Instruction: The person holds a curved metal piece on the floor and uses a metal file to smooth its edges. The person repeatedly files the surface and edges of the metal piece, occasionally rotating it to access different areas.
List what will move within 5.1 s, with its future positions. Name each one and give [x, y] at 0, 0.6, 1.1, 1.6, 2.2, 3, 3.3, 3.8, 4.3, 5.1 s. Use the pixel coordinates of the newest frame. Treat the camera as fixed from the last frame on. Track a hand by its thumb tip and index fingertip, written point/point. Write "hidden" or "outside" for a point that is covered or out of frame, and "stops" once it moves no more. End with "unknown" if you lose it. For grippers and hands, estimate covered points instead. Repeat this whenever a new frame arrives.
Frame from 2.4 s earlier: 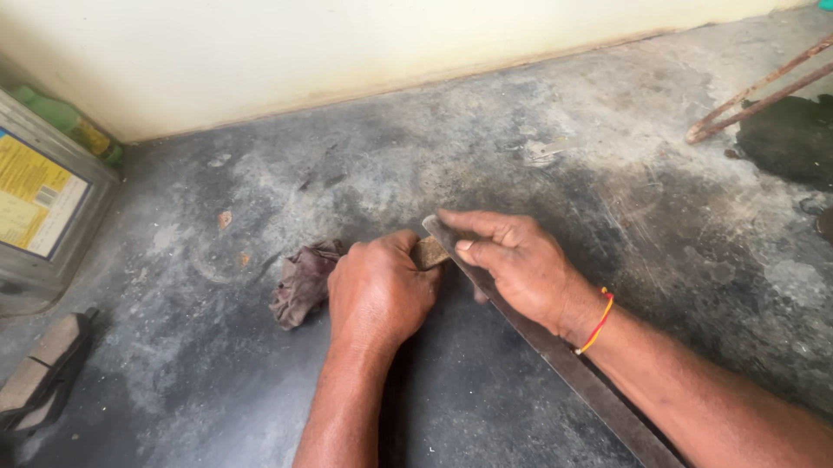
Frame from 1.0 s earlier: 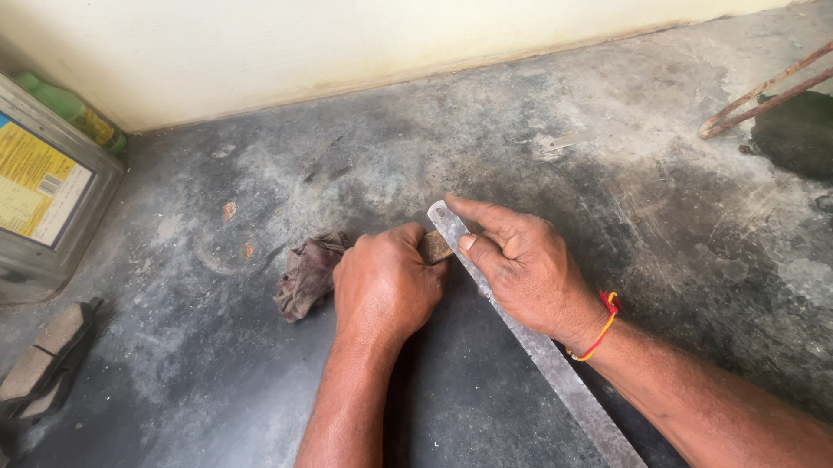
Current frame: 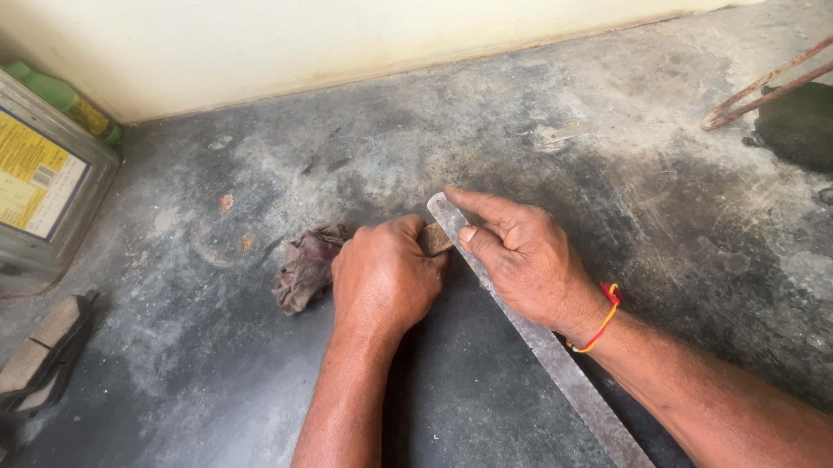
long flat steel saw blade: [538, 338] [542, 331] [544, 327] [536, 337] [548, 320] [553, 323] [556, 341] [537, 315] [574, 326] [553, 318]
curved metal brake shoe: [433, 239] [439, 238] [443, 238] [438, 240] [443, 243] [447, 240] [443, 246] [443, 243] [457, 240] [452, 241]
left hand: [445, 254]/[431, 247] [442, 258]/[427, 249] [443, 259]/[427, 249] [444, 253]/[428, 245] [448, 260]/[441, 241] [449, 257]/[444, 241] [451, 261]/[446, 235] [448, 263]/[440, 249] stops
right hand: [464, 235]/[452, 193] [460, 219]/[453, 180] [469, 210]/[463, 176] [460, 226]/[450, 190] [478, 220]/[472, 190] [476, 221]/[469, 183] [464, 239]/[449, 195] [443, 207]/[432, 169] [493, 227]/[475, 178] [461, 212]/[447, 164]

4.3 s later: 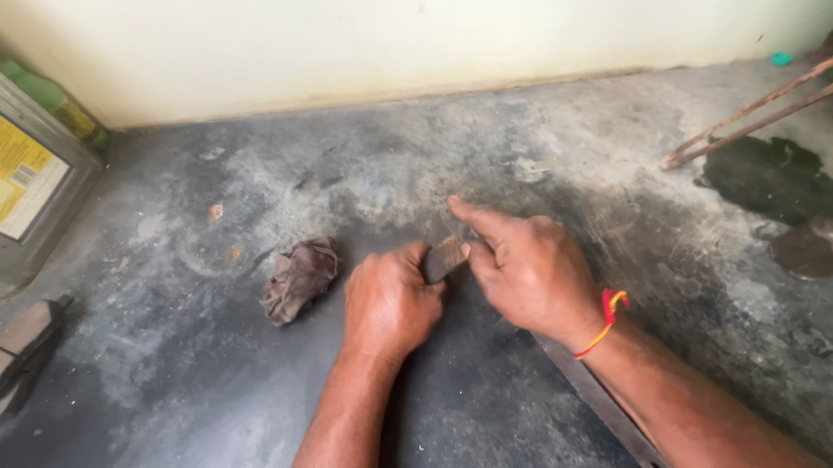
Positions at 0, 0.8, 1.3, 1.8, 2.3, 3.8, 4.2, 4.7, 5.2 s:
long flat steel saw blade: [549, 341] [533, 331] [538, 345] [518, 329] [525, 336] [510, 341] [520, 326] [536, 308] [540, 312]
right hand: [478, 248]/[461, 202] [451, 232]/[439, 187] [458, 250]/[452, 209] [452, 238]/[442, 201] [450, 245]/[442, 200] [434, 250]/[426, 207] [452, 238]/[446, 205] [482, 227]/[479, 195] [471, 225]/[464, 193]

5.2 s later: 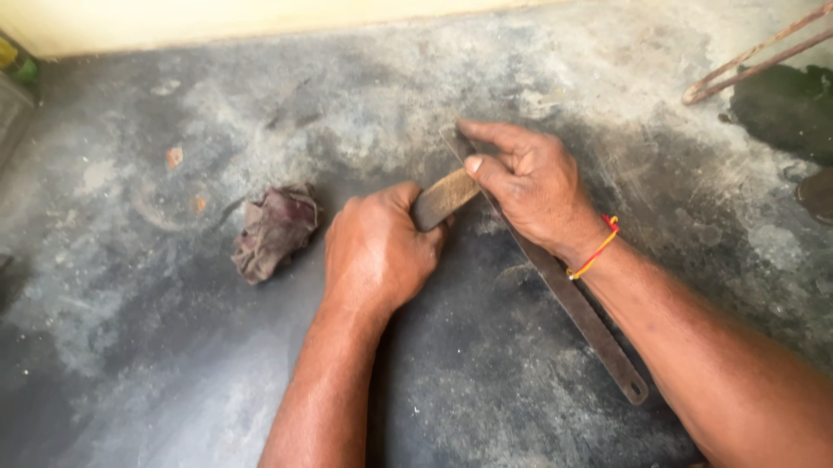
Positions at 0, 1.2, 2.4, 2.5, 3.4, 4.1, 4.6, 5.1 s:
long flat steel saw blade: [545, 263] [571, 176] [570, 156] [576, 151] [575, 164] [578, 168] [582, 160] [598, 166]
left hand: [443, 224]/[427, 219] [458, 237]/[432, 214] [461, 230]/[436, 213] [463, 228]/[440, 214] [462, 228]/[438, 212] stops
right hand: [471, 166]/[463, 129] [477, 187]/[475, 178] [457, 196]/[455, 194] [457, 186]/[456, 183] [465, 202]/[463, 199] [460, 188]/[459, 189] [460, 198]/[462, 198] [483, 194]/[480, 188]

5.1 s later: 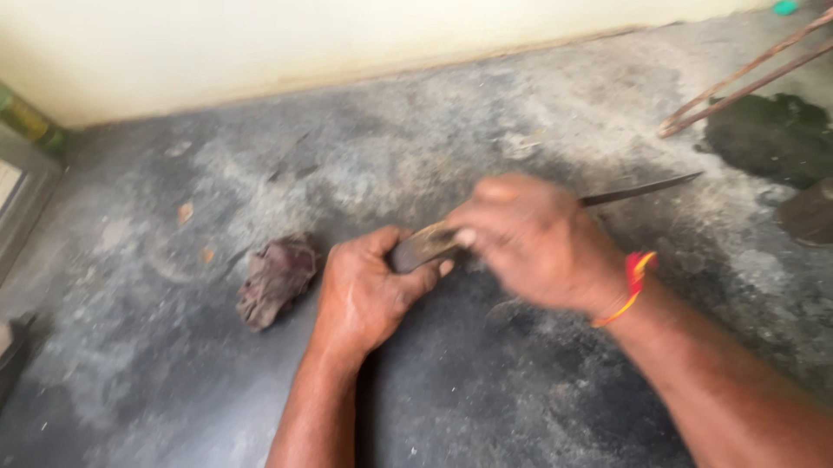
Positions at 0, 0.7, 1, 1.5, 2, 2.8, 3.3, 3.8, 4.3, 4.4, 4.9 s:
long flat steel saw blade: [569, 205] [566, 203] [565, 208] [557, 212] [572, 212] [559, 228] [565, 246] [569, 242] [571, 231] [576, 243] [573, 235]
right hand: [465, 236]/[462, 229] [463, 237]/[461, 225] [458, 230]/[455, 227] [451, 232]/[435, 220] [463, 222]/[443, 205] [438, 219]/[425, 203] [440, 237]/[426, 219] [439, 235]/[427, 218] [444, 226]/[432, 212] [447, 239]/[432, 223] [445, 235]/[436, 215]

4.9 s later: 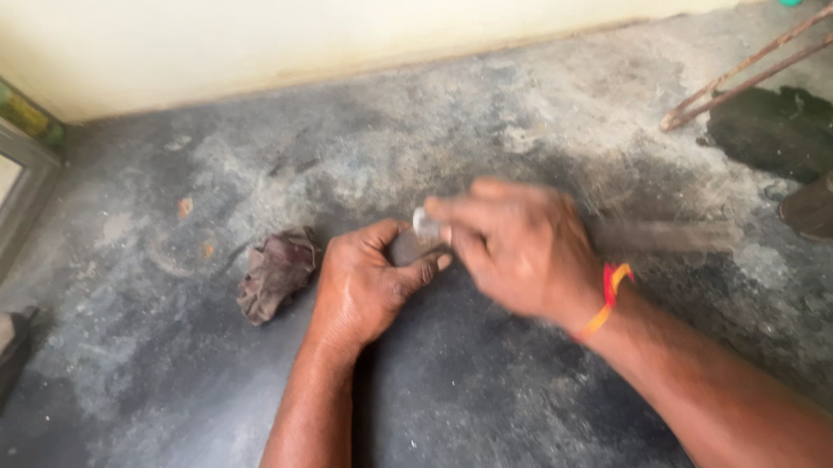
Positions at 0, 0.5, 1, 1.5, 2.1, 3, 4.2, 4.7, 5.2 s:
long flat steel saw blade: [575, 233] [576, 223] [583, 227] [587, 225] [607, 227] [601, 228] [588, 227] [581, 226] [580, 233]
left hand: [447, 263]/[427, 247] [443, 259]/[424, 248] [444, 266]/[427, 250] [440, 261]/[421, 242] [442, 255]/[411, 239] [439, 254]/[412, 237] [437, 257]/[411, 243] [435, 251]/[409, 240] [442, 252]/[416, 231]
right hand: [447, 233]/[438, 213] [458, 213]/[450, 198] [462, 214]/[450, 198] [462, 215]/[451, 195] [470, 203]/[478, 198] [462, 204]/[468, 206] [451, 204]/[456, 205] [444, 214]/[453, 212] [442, 220]/[445, 214]

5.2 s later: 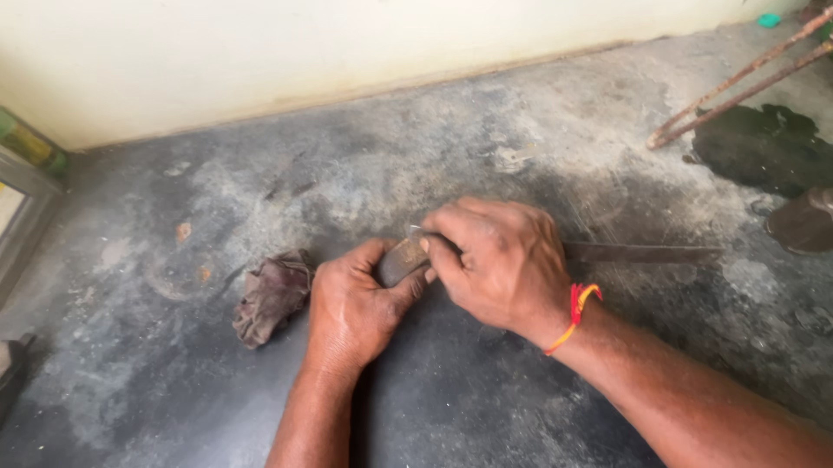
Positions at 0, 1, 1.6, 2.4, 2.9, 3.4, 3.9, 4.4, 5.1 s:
long flat steel saw blade: [568, 251] [587, 251] [584, 257] [581, 253] [568, 251] [583, 253] [586, 257] [592, 249] [597, 249]
right hand: [432, 240]/[436, 234] [455, 232]/[461, 233] [444, 240]/[452, 240] [446, 231]/[453, 224] [435, 235]/[442, 238] [452, 237]/[457, 239] [454, 239]/[461, 231] [458, 228]/[460, 226] [462, 232]/[467, 228]

